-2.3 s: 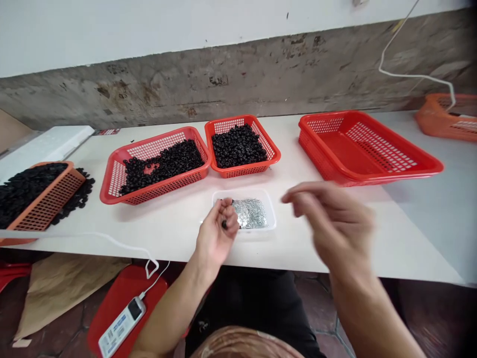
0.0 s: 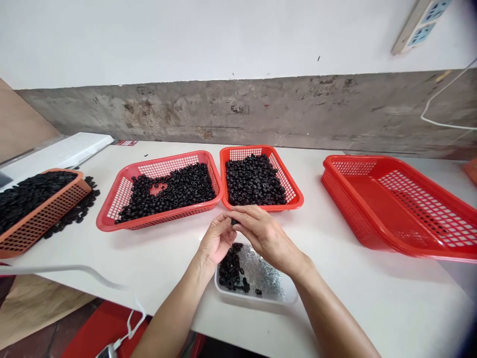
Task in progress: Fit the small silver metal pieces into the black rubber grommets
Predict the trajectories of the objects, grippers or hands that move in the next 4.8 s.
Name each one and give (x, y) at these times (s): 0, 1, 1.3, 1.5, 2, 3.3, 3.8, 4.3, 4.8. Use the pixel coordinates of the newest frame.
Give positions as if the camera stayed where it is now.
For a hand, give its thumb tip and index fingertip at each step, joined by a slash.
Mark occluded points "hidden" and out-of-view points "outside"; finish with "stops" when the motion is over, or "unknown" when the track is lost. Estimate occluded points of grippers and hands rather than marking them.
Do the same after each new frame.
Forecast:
black rubber grommet: (234, 221) (241, 220) (241, 218) (239, 219) (243, 225) (237, 219) (238, 218) (244, 222) (244, 222)
small silver metal piece: hidden (246, 220) (248, 217) (248, 218) (246, 224) (239, 249) hidden hidden hidden
left hand: (233, 218)/(230, 213) (241, 218)/(245, 215) (241, 217)/(243, 215) (238, 215)/(242, 219) (243, 220)/(244, 223) (234, 217)/(238, 215) (237, 217)/(241, 212) (244, 220)/(247, 220) (245, 220)/(249, 218)
right hand: (237, 226)/(224, 214) (250, 218)/(245, 221) (251, 214)/(249, 217) (251, 215)/(248, 216) (248, 224)/(239, 221) (247, 247)/(250, 253) (238, 214)/(235, 216) (246, 216)/(239, 218) (247, 218)/(236, 218)

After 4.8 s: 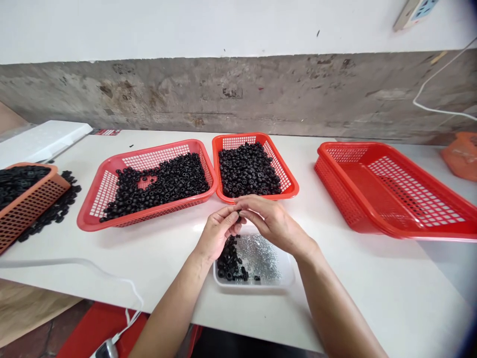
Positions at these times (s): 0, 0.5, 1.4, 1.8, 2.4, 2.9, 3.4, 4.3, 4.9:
left hand: (240, 213)/(245, 210) (239, 214)/(237, 200) (235, 210)/(240, 208) (236, 214)/(239, 210) (235, 213)/(237, 213) (238, 215)/(243, 212) (240, 217)/(243, 218) (237, 216)/(240, 217) (239, 215)/(242, 214)
right hand: (243, 210)/(231, 211) (245, 207)/(233, 206) (237, 212)/(228, 205) (242, 213)/(227, 207) (234, 219)/(227, 204) (245, 213)/(231, 212) (246, 214)/(234, 210) (234, 218)/(227, 214) (237, 215)/(231, 210)

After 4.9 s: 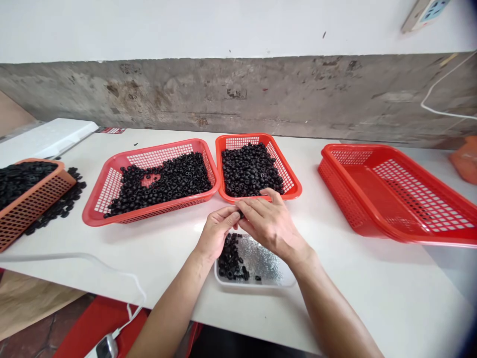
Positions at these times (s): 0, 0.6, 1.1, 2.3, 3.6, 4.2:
left hand: (241, 213)/(245, 213) (240, 211)/(243, 211) (240, 212)/(243, 213) (242, 213)/(245, 210) (245, 213)/(249, 222) (244, 218)/(249, 212)

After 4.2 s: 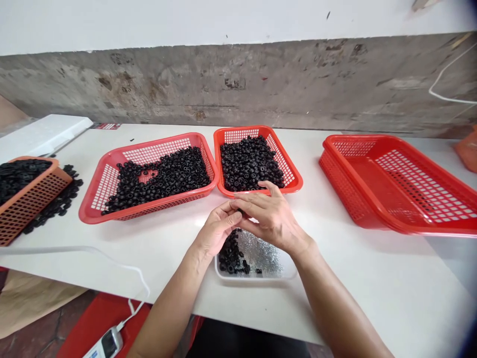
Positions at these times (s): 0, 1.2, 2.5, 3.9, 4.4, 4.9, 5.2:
black rubber grommet: hidden hidden (234, 236) (246, 213) hidden hidden hidden
left hand: (243, 212)/(248, 207) (240, 205)/(249, 215) (234, 202)/(242, 204) (251, 217)/(252, 212) (251, 218)/(252, 217) stops
right hand: (239, 213)/(230, 205) (237, 210)/(231, 203) (237, 237)/(236, 238) (252, 242)/(252, 247) (254, 239)/(253, 244) (254, 238)/(252, 241) (254, 241)/(251, 245)

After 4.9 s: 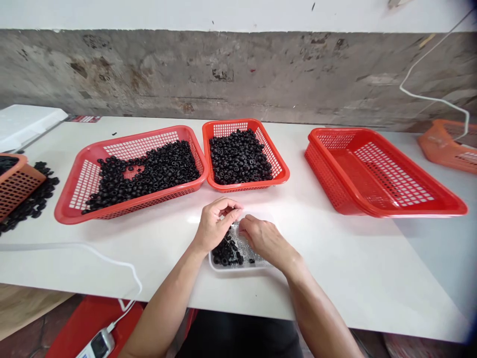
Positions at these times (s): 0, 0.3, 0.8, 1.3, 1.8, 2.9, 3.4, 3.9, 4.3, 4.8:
black rubber grommet: hidden hidden hidden (238, 213) hidden (244, 213) (237, 207) (234, 205) stops
small silver metal piece: hidden hidden hidden (249, 214) (253, 216) (247, 213) (237, 226) (238, 216) hidden hidden
left hand: (242, 210)/(242, 210) (241, 209)/(242, 210) (241, 209)/(242, 210) (247, 216)/(246, 213) (249, 217)/(246, 217) (249, 219)/(249, 208) (238, 209)/(236, 204) (235, 206)/(236, 203) stops
right hand: (244, 230)/(243, 233) (244, 232)/(241, 237) (240, 224)/(240, 233) (251, 209)/(253, 223) (254, 205)/(256, 222) (247, 214)/(252, 224) (239, 227)/(239, 231) (240, 220)/(238, 219) (238, 199)/(223, 193) (238, 199)/(227, 198)

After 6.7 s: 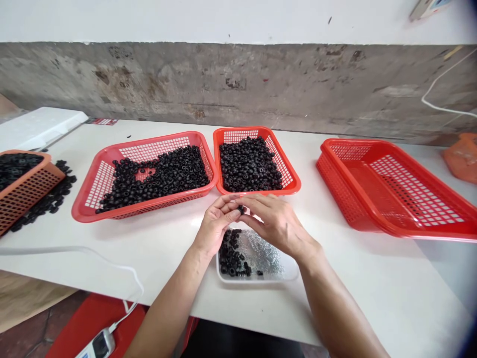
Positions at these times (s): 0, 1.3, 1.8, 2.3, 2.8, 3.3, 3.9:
left hand: (241, 211)/(239, 196) (242, 210)/(246, 217) (240, 207)/(244, 207) (241, 208)/(246, 210) (239, 207)/(243, 207) (240, 208)/(248, 211) (242, 209)/(246, 218)

